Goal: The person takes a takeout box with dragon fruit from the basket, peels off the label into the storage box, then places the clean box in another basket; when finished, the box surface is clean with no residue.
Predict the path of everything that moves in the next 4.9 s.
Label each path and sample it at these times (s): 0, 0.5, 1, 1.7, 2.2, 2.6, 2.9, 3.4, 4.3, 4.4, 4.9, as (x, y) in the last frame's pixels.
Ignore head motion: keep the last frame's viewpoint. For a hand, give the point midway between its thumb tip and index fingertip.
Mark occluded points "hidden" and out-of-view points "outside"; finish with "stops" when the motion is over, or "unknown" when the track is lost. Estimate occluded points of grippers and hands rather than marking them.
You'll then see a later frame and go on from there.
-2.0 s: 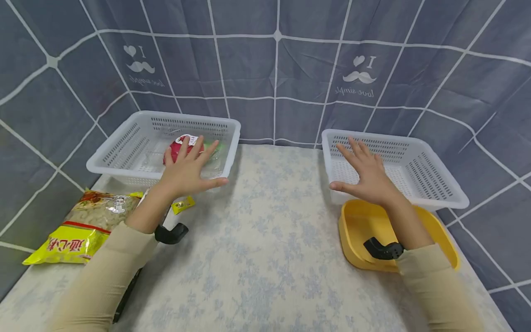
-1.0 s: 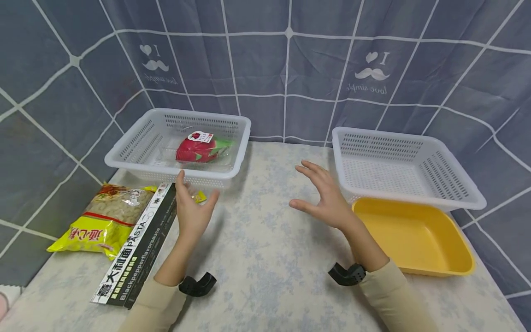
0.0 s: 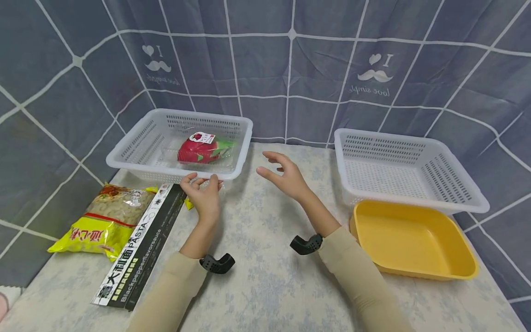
clear plastic takeout box with dragon fruit: (201, 150) (201, 150) (201, 150) (196, 149) (191, 150) (187, 149) (184, 150) (178, 150) (179, 148) (178, 146) (178, 134)
white and red fruit label sticker: (202, 137) (202, 137) (202, 137) (201, 138) (196, 137) (191, 138) (189, 138) (181, 139) (183, 137) (183, 134) (182, 121)
right hand: (257, 160) (240, 143) (223, 136) (221, 135) (221, 135) (218, 137) (220, 143) (212, 144) (214, 138) (214, 137) (220, 127)

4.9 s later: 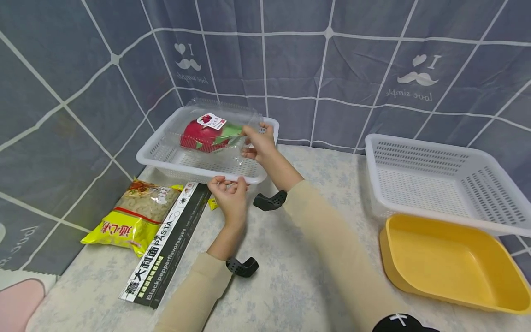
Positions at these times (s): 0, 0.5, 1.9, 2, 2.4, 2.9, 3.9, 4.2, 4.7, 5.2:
clear plastic takeout box with dragon fruit: (209, 135) (215, 133) (277, 151) (282, 155) (294, 170) (307, 192) (308, 224) stops
white and red fruit label sticker: (212, 121) (215, 119) (280, 139) (286, 144) (299, 157) (310, 181) (309, 212) (308, 216) stops
left hand: (230, 178) (230, 178) (230, 178) (230, 178) (230, 177) (231, 177) (230, 176) (231, 176) (230, 176) (241, 185)
right hand: (247, 128) (256, 128) (325, 150) (330, 154) (345, 169) (356, 191) (352, 216) (351, 221) (349, 225) (353, 228)

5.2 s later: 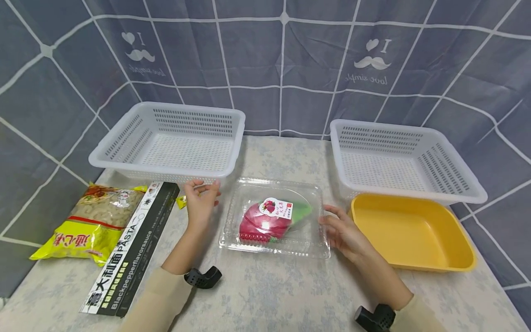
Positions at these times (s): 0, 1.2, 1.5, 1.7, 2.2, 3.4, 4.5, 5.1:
left hand: (207, 181) (232, 206) stops
right hand: (320, 214) (323, 210) (314, 206) (304, 206) (290, 204) (288, 208) (287, 201) (290, 195)

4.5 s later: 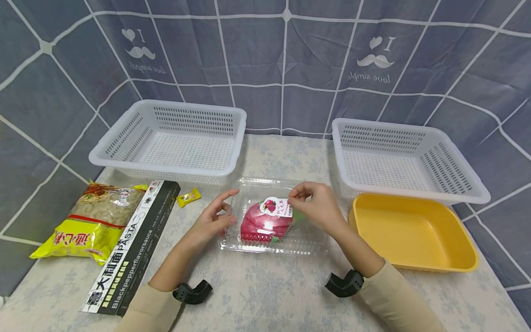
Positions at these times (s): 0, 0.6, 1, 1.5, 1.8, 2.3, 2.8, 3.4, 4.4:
white and red fruit label sticker: (276, 207) (279, 202) (293, 197) (311, 193) (325, 193) (344, 195) (359, 200) (385, 209) (391, 235)
right hand: (288, 200) (292, 195) (304, 191) (323, 189) (336, 187) (354, 191) (372, 196) (400, 208) (405, 227)

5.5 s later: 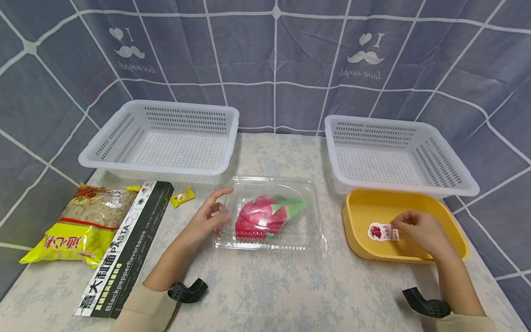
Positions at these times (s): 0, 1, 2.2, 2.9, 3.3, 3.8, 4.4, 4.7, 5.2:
clear plastic takeout box with dragon fruit: (270, 214) (271, 213) (273, 212) (272, 212) (273, 212) (278, 198) (299, 176) (311, 169) (327, 160)
left hand: (228, 204) (229, 206) (231, 213) (230, 211) (229, 212) (230, 199) (252, 174) (261, 166) (279, 154)
right hand: (392, 224) (404, 208) (433, 185) stops

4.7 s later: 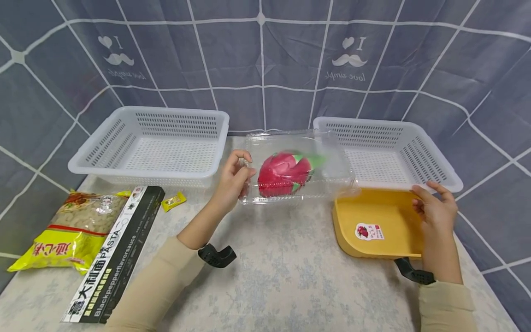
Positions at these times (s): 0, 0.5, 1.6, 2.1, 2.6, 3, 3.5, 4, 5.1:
clear plastic takeout box with dragon fruit: (297, 169) (313, 159) (373, 143) (383, 146) (381, 150) (378, 153) (376, 159) stops
left hand: (249, 167) (266, 155) (325, 133) (340, 139) (348, 137) (348, 140) (353, 145) (360, 144) (355, 139)

